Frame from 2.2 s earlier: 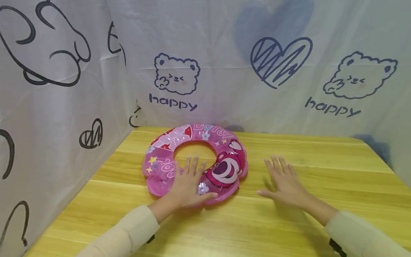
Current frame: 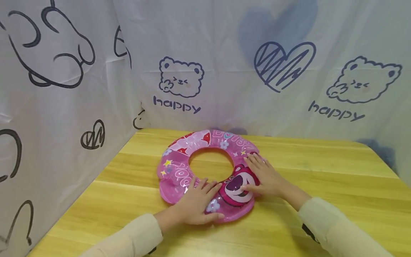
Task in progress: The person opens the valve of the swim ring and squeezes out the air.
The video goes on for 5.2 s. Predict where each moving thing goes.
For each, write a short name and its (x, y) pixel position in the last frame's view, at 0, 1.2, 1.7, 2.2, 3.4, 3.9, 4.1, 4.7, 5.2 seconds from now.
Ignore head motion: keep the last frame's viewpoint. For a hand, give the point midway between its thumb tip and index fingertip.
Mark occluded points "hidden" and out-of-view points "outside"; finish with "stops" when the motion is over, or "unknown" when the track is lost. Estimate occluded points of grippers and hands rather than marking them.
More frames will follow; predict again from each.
pink inflatable swim ring: (209, 174) (232, 179) (240, 182) (245, 181) (252, 182) (254, 182) (253, 182) (255, 186) (255, 187)
left hand: (221, 195) (228, 195) (222, 188) (222, 184) (225, 182) (214, 160) (208, 154) (205, 158) (207, 158)
right hand: (240, 169) (253, 178) (258, 185) (261, 186) (265, 187) (265, 189) (265, 190) (269, 194) unknown

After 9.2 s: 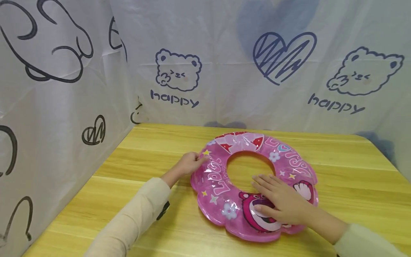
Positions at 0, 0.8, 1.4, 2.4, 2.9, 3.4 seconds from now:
right hand: (249, 191) (242, 201) stops

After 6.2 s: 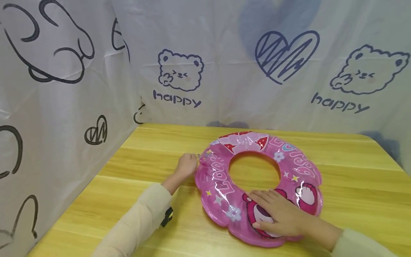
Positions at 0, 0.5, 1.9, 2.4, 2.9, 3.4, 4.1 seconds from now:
left hand: (195, 157) (202, 163) (235, 190) unknown
right hand: (246, 203) (247, 203) (258, 200) unknown

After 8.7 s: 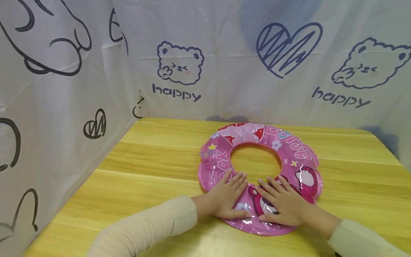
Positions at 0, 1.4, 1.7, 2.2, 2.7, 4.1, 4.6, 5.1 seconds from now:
pink inflatable swim ring: (259, 176) (260, 176) (260, 175) (260, 176) (257, 176) (251, 173) stops
right hand: (253, 197) (253, 198) (253, 197) (252, 197) (250, 195) (262, 179) (261, 182) unknown

